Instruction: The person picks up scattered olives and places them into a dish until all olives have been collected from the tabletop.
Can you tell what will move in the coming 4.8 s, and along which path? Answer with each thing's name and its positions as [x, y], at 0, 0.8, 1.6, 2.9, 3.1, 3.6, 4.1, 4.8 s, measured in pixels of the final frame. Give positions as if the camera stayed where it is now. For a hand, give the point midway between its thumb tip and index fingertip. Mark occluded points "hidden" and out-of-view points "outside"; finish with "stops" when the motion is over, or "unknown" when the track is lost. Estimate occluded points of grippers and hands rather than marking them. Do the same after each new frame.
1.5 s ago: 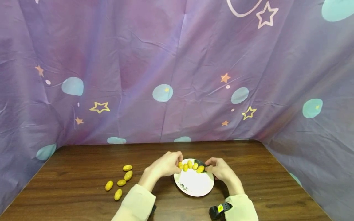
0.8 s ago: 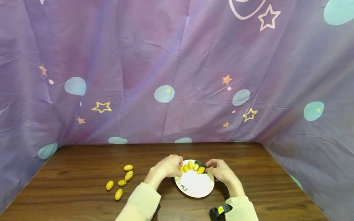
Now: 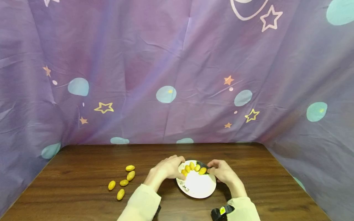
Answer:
yellow olive: [112, 185] hidden [111, 184] [133, 172] [150, 172] [179, 174] [184, 177] [185, 179]
left hand: [189, 169] [147, 170] [118, 182] [141, 173] [155, 172] [183, 174] [188, 177] [169, 169]

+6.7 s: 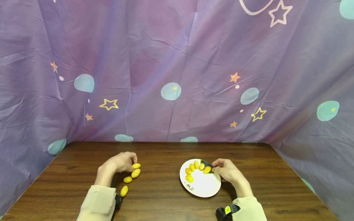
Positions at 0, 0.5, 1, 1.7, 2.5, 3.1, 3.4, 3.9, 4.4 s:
yellow olive: [136, 166] [139, 162] [147, 157] [173, 166] [197, 171] stops
left hand: [139, 166] [143, 162] [152, 157] [176, 166] [202, 171] [201, 169] [198, 164] [167, 163] [145, 168]

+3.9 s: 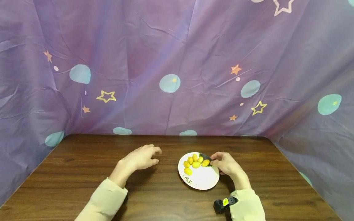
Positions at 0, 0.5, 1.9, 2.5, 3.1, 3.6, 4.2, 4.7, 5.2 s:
yellow olive: [133, 165] [134, 165] [139, 157] [157, 161] [186, 160] [191, 161] [195, 168] stops
left hand: [165, 156] [143, 162] [147, 158] [164, 162] [192, 160] [196, 162] [201, 164] [199, 165] [196, 157]

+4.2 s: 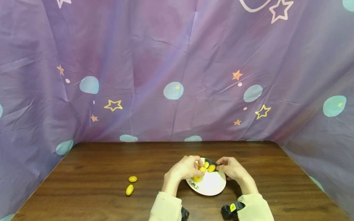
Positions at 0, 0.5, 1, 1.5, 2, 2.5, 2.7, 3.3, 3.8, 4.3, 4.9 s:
yellow olive: [133, 179] [133, 179] [133, 179] [133, 179] [133, 179] [133, 179] [133, 179] [134, 178] [138, 171] [155, 167] [189, 173]
left hand: [206, 169] [204, 170] [201, 162] [184, 158] [162, 161] [143, 164] [140, 168] [141, 177] [145, 171] [161, 167] [194, 172]

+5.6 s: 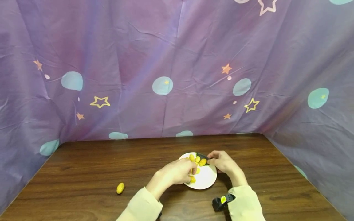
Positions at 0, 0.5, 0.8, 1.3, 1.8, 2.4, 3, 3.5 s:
yellow olive: [120, 188] [120, 188] [120, 188] [120, 189] [125, 185] [139, 177] [170, 167] [198, 164]
left hand: [198, 176] [165, 172] [138, 176] [128, 185] [132, 183] [145, 175] [176, 166] [200, 164]

